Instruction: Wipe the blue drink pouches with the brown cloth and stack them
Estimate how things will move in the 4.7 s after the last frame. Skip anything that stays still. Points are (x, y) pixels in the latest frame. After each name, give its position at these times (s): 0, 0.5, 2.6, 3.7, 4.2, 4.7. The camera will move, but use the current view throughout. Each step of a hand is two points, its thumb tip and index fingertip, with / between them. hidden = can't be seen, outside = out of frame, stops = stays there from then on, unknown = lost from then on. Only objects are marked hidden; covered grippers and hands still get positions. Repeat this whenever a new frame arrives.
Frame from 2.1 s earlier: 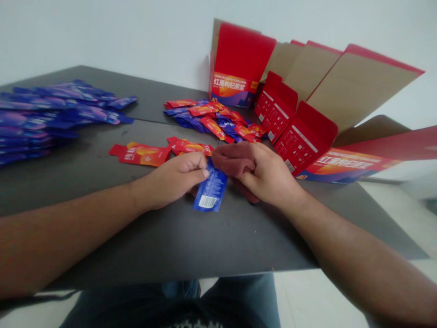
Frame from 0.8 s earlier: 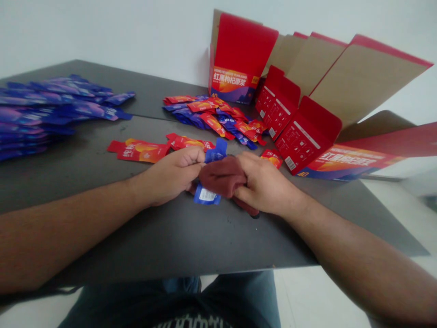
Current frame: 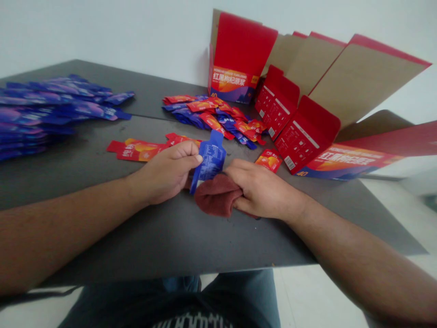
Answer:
brown cloth: (218, 195) (224, 187) hidden (226, 175) (222, 201) (221, 202)
blue drink pouch: (209, 163) (208, 159) (209, 184) (207, 180) (211, 168) (209, 164)
left hand: (206, 160)/(196, 160) (204, 156)/(198, 154) (210, 171)/(201, 175) (209, 168)/(199, 168) (208, 165)/(197, 164) (206, 162)/(195, 161)

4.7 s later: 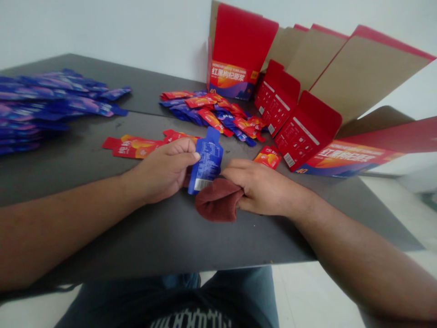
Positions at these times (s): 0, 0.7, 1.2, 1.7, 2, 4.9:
brown cloth: (219, 200) (226, 169) (214, 200) (212, 201) (236, 153) (241, 158)
blue drink pouch: (207, 161) (208, 182) (211, 162) (210, 163) (209, 181) (161, 139)
left hand: (204, 159)/(193, 157) (209, 171)/(199, 175) (205, 165)/(196, 167) (207, 167)/(197, 167) (208, 169)/(199, 170) (153, 130)/(143, 131)
right hand: (228, 197)/(228, 195) (235, 176)/(227, 166) (227, 197)/(221, 190) (226, 195)/(221, 189) (237, 167)/(229, 154) (233, 160)/(234, 162)

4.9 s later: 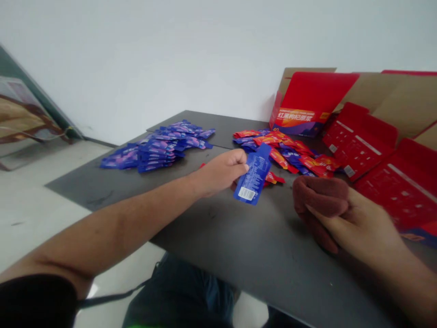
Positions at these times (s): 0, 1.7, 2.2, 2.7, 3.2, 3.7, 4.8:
brown cloth: (320, 202) (309, 210) (360, 182) (411, 178) (414, 179) (425, 175) (395, 181)
blue drink pouch: hidden hidden hidden hidden hidden (332, 200) (314, 226)
blue drink pouch: hidden hidden hidden hidden hidden (320, 190) (306, 195)
left hand: (249, 170)/(243, 169) (160, 179)/(151, 179) (248, 169)/(243, 169) (301, 165)/(298, 159) (307, 163)/(305, 165) (312, 196)/(303, 195) (295, 224)/(313, 229)
right hand: (310, 202)/(311, 204) (300, 211)/(299, 204) (353, 173)/(353, 167) (418, 163)/(401, 159) (425, 163)/(407, 157) (436, 161)/(418, 154) (397, 170)/(385, 164)

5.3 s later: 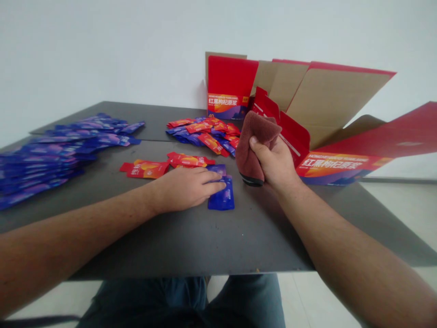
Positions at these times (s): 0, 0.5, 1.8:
brown cloth: (255, 146) (252, 147) (214, 187)
blue drink pouch: (216, 170) (217, 168) (192, 187)
left hand: (211, 193)/(223, 187) (206, 167)/(212, 164) (191, 172)/(186, 180)
right hand: (249, 138)/(251, 131) (247, 138)/(249, 131) (203, 186)/(203, 180)

